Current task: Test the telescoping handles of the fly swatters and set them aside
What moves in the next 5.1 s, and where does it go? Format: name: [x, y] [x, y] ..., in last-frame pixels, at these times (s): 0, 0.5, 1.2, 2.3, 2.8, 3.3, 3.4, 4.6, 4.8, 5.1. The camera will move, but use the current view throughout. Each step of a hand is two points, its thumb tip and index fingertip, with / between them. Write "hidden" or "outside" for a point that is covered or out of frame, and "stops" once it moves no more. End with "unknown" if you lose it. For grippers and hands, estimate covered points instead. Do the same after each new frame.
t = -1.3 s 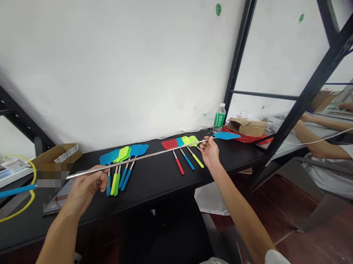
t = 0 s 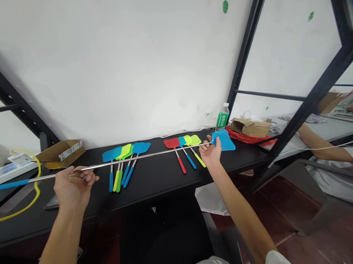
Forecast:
blue telescoping fly swatter: [125, 160] [128, 165] [137, 163] [157, 159] [166, 158] [183, 155] [184, 154] [189, 155] stops
left hand: [76, 168]/[82, 175] [63, 172]/[68, 184] [106, 164]/[111, 180] [93, 165]/[91, 181] [119, 164]/[121, 182] [120, 162]/[116, 183] [123, 163]/[117, 184] [147, 173]/[139, 187] [148, 174]/[140, 187] [150, 176]/[142, 187]
right hand: [219, 135]/[209, 139] [223, 135]/[213, 137] [220, 134]/[212, 137] [230, 134]/[222, 135] [222, 134]/[213, 137] [234, 132]/[224, 136] [235, 132]/[226, 137] [225, 133]/[213, 138] stops

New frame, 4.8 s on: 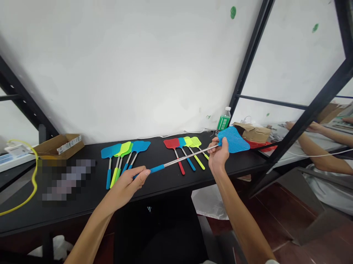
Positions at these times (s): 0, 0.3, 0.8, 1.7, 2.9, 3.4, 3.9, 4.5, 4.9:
blue telescoping fly swatter: [189, 156] [189, 156] [186, 159] [178, 156] [169, 155] stops
blue telescoping fly swatter: [133, 161] [133, 161] [133, 161] [133, 161] [133, 161] [133, 161] [137, 162] [157, 156] [172, 163]
left hand: [148, 173]/[139, 185] [150, 174]/[141, 186] [165, 178]/[157, 190] [168, 175]/[166, 185] [171, 184]/[168, 172] [162, 179]/[162, 172] [139, 176]/[135, 169] [150, 171]/[152, 165] [164, 178]/[163, 173]
right hand: [226, 137]/[214, 141] [225, 136]/[213, 141] [202, 142]/[191, 151] [178, 151]/[171, 157] [167, 171]/[169, 160] [172, 172]/[172, 163] [170, 173]/[170, 166] [172, 156]/[167, 156] [176, 152]/[169, 159]

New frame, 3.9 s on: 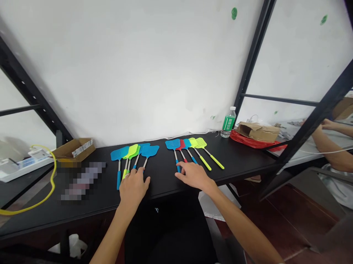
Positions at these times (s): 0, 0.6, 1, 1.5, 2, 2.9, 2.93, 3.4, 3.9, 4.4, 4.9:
blue telescoping fly swatter: [145, 163] [164, 157] [179, 163] [178, 168] [180, 171] [185, 163] [185, 163] [170, 160] [168, 162] [171, 162] [164, 158]
left hand: [147, 177]/[143, 170] [158, 172]/[159, 166] [171, 178]/[170, 174] [174, 178]/[171, 189] [176, 176]/[177, 192] [166, 183]/[159, 193] [166, 183]/[159, 192] [152, 171]/[152, 170] [154, 165]/[159, 180] [155, 165]/[150, 182] [136, 160]/[132, 179]
right hand: [177, 174]/[176, 167] [178, 157]/[173, 157] [183, 153]/[175, 160] [181, 155]/[176, 165] [187, 150]/[183, 161] [207, 138]/[205, 146] [207, 138]/[205, 146] [194, 145]/[187, 152] [195, 145]/[189, 153] [197, 143]/[191, 151] [206, 139]/[200, 146]

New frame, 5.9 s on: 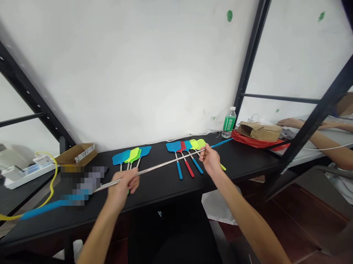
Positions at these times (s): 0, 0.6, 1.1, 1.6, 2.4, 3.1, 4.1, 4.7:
blue telescoping fly swatter: [143, 172] [147, 164] [151, 170] [148, 170] [146, 163] [141, 167] [138, 162] [145, 162]
left hand: [137, 168]/[129, 187] [123, 164]/[118, 182] [147, 165]/[142, 185] [143, 166]/[135, 184] [109, 165]/[104, 187] [117, 166]/[110, 186] [86, 167]/[86, 183] [100, 165]/[99, 179]
right hand: [207, 141]/[203, 150] [218, 136]/[212, 142] [202, 142]/[195, 150] [203, 141]/[197, 149] [214, 137]/[209, 144] [214, 137]/[208, 145] [220, 138]/[213, 141] [233, 140]/[223, 145]

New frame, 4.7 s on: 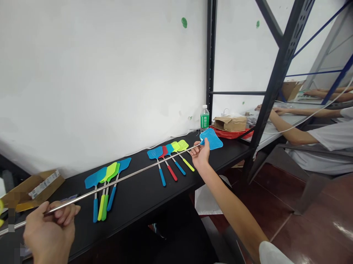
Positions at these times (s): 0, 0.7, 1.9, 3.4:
blue telescoping fly swatter: [116, 181] [129, 179] [131, 189] [160, 173]
left hand: [57, 199]/[58, 217] [60, 201]/[61, 217] [117, 187]/[124, 205] [117, 188]/[117, 211]
right hand: [206, 138]/[198, 144] [209, 141]/[201, 147] [186, 153]/[174, 163] [183, 152]/[172, 162]

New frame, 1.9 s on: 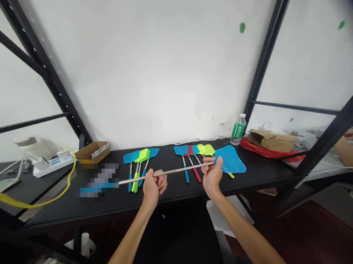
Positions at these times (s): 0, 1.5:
blue telescoping fly swatter: [165, 172] [193, 167]

